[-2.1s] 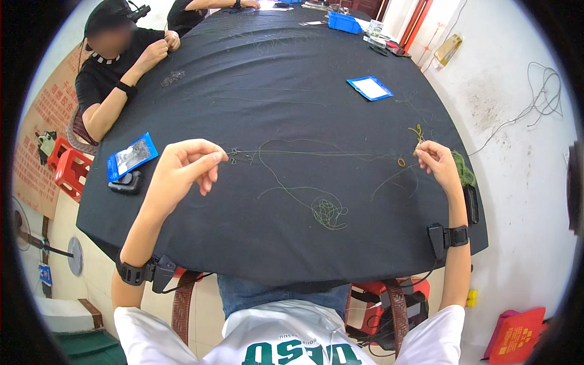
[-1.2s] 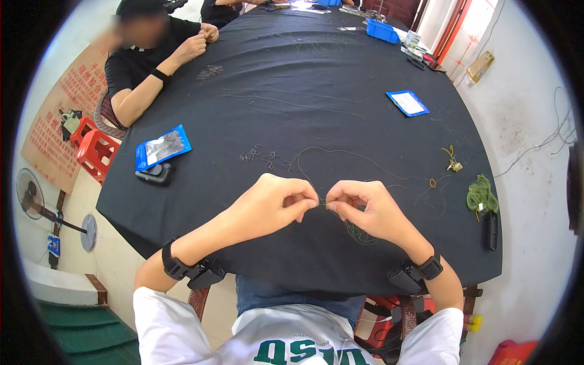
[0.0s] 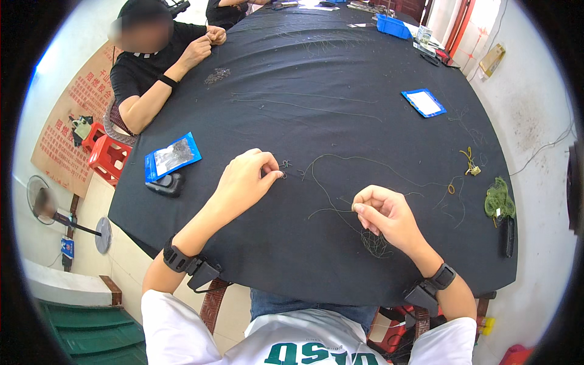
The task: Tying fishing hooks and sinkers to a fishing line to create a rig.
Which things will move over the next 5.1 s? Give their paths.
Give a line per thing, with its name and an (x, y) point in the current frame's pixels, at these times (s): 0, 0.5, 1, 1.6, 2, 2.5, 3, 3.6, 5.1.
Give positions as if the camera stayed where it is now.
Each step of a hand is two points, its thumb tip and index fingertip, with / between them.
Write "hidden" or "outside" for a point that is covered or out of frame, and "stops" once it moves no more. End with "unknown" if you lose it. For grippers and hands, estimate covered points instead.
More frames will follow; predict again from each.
length of green fishing line: (347, 211) (349, 211) (354, 210) (358, 205) (360, 214) (358, 214) (358, 209) stops
small metal fishing hook: hidden hidden (313, 165) (358, 201) (359, 212) (358, 212) (357, 208) (356, 199) (356, 205)
left hand: (276, 174)/(273, 169) (285, 167)/(283, 161) (311, 166)/(308, 163) (355, 197)/(356, 201) (354, 209)/(358, 206) (352, 212)/(354, 206) (348, 206)/(353, 200) (346, 201)/(351, 194) (349, 207)/(351, 199)
right hand: (359, 206)/(356, 210) (358, 207)/(356, 209) (363, 196)/(360, 198) (363, 207)/(352, 209) (366, 215)/(356, 216) (362, 219)/(361, 213) (366, 214)/(362, 209) (371, 207)/(366, 211) (365, 211)/(360, 209)

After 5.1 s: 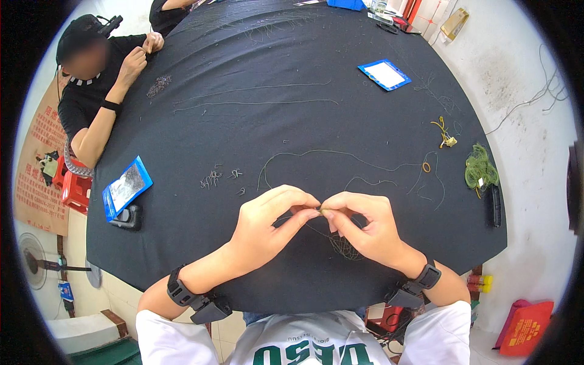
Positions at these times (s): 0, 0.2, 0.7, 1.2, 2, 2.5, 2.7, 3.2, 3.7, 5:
length of green fishing line: (320, 211) (322, 210) (321, 212) (319, 213) (312, 143) (302, 130) (302, 123) (350, 182) (354, 172) (358, 169)
small metal fishing hook: (319, 209) (322, 209) (321, 211) (319, 211) (218, 128) (163, 125) (161, 122) (337, 170) (352, 167) (347, 166)
left hand: (311, 213)/(312, 203) (311, 214)/(314, 204) (312, 214)/(314, 205) (311, 215)/(314, 209) (204, 131)/(216, 126) (153, 135)/(162, 125) (151, 131)/(161, 120) (313, 167)/(335, 169) (334, 164)/(344, 169) (333, 172)/(337, 161)
right hand: (331, 213)/(324, 212) (332, 210)/(328, 208) (330, 213)/(325, 210) (328, 214)/(323, 212) (409, 170)/(405, 171) (432, 158)/(428, 158) (437, 152)/(433, 153) (375, 202)/(377, 195) (375, 188)/(370, 164) (397, 153)/(393, 115)

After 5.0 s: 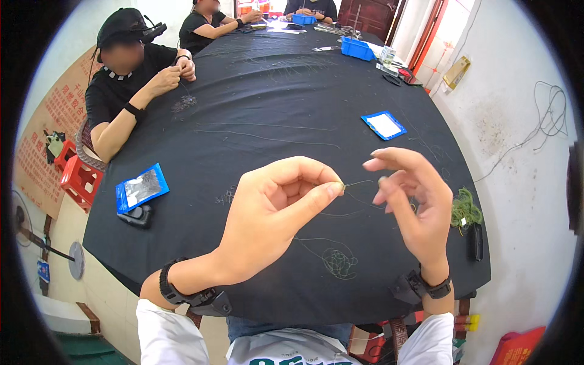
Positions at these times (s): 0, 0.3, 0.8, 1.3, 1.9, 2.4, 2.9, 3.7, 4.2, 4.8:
length of green fishing line: (351, 189) (348, 185) (345, 187) (346, 198) (346, 206) (364, 208) (359, 217) (354, 215) (357, 217) (361, 219)
small metal fishing hook: (344, 186) (345, 183) (342, 179) (349, 194) hidden hidden (358, 223) (354, 215) (356, 218) (362, 224)
left hand: (335, 189)/(338, 183) (330, 189)/(336, 178) (322, 186)/(327, 177) (328, 191)/(337, 186) (332, 192)/(341, 189) (334, 214)/(351, 211) (341, 221)/(351, 214) (330, 207)/(344, 204) (334, 213)/(344, 210) (342, 222)/(351, 214)
right hand: (380, 183)/(379, 155) (358, 196)/(350, 187) (351, 203)/(350, 195) (346, 220)/(348, 204) (356, 226)/(354, 209) (377, 209)/(383, 195) (363, 204)/(361, 197) (352, 225)/(349, 207) (358, 208)/(353, 203) (364, 200)/(358, 195)

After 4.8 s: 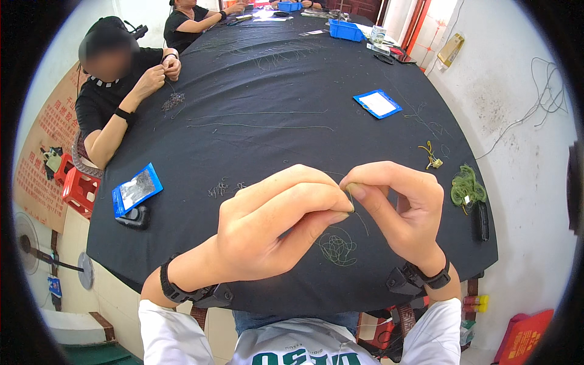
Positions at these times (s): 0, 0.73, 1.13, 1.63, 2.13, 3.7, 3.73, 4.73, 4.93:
length of green fishing line: (352, 206) (357, 188) (350, 196) (350, 195) (346, 193) (352, 206) (351, 206) (347, 201) (347, 203)
small metal fishing hook: (352, 212) (362, 164) (350, 191) (348, 190) (340, 193) (349, 207) (349, 207) (347, 201) (346, 203)
left hand: (332, 211)/(338, 201) (323, 194)/(332, 188) (329, 196)/(336, 186) (332, 195)/(335, 184) (320, 196)/(329, 189) (327, 204)/(337, 199) stops
right hand: (355, 185)/(348, 180) (393, 172)/(391, 162) (368, 191)/(366, 179) (374, 206)/(364, 179) (372, 200)/(366, 182) (361, 214)/(356, 208) (359, 213)/(354, 209) (358, 201)/(349, 206) (357, 202)/(348, 206)

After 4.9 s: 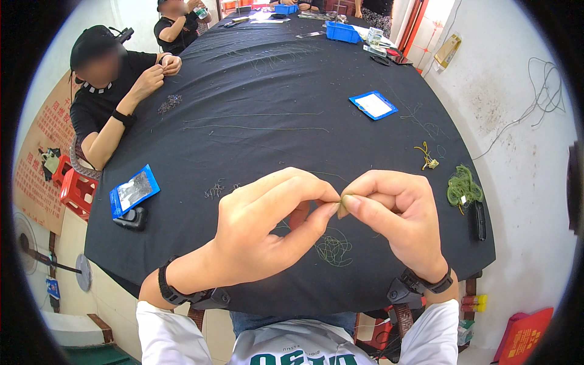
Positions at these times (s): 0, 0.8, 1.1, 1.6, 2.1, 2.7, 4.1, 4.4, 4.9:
length of green fishing line: (340, 203) (339, 191) (330, 189) (350, 204) (346, 207) (338, 208) (354, 216) (354, 214) (351, 218)
small metal fishing hook: (339, 203) (332, 189) (328, 181) (345, 204) (347, 218) hidden (351, 228) stops
left hand: (323, 204)/(330, 197) (315, 195)/(320, 185) (309, 188)/(313, 176) (322, 199)/(331, 193) (323, 217)/(334, 208) (317, 199)/(326, 194) (326, 221)/(340, 219) stops
right hand: (351, 201)/(342, 206) (353, 187)/(351, 184) (335, 210)/(332, 201) (364, 205)/(368, 192) (354, 193)/(353, 180) (344, 236)/(334, 218) (367, 205)/(371, 188) (368, 199)/(371, 186) (365, 207)/(367, 189)

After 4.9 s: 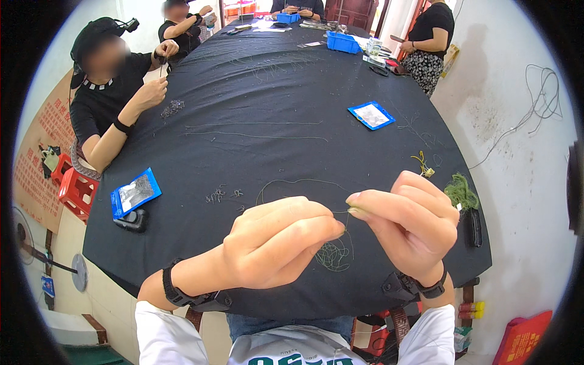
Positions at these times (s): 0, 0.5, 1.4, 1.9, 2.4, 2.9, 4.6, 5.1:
length of green fishing line: (347, 222) (339, 228) (336, 229) (333, 228) (345, 227) (344, 229) (338, 232) (339, 228)
small metal fishing hook: (345, 230) (337, 229) (342, 240) (336, 223) (343, 232) (344, 238) (332, 233) (338, 228)
left hand: (324, 224)/(338, 223) (316, 224)/(331, 224) (318, 231)/(333, 237) (316, 220)/(327, 219) (320, 225)/(335, 225) (323, 241)/(332, 230) (322, 229)/(329, 220) (316, 225)/(327, 219)
right hand: (360, 212)/(362, 194) (334, 223)/(329, 213) (344, 221)/(342, 210) (330, 241)/(329, 227) (359, 228)/(358, 210) (350, 218)/(354, 207) unknown

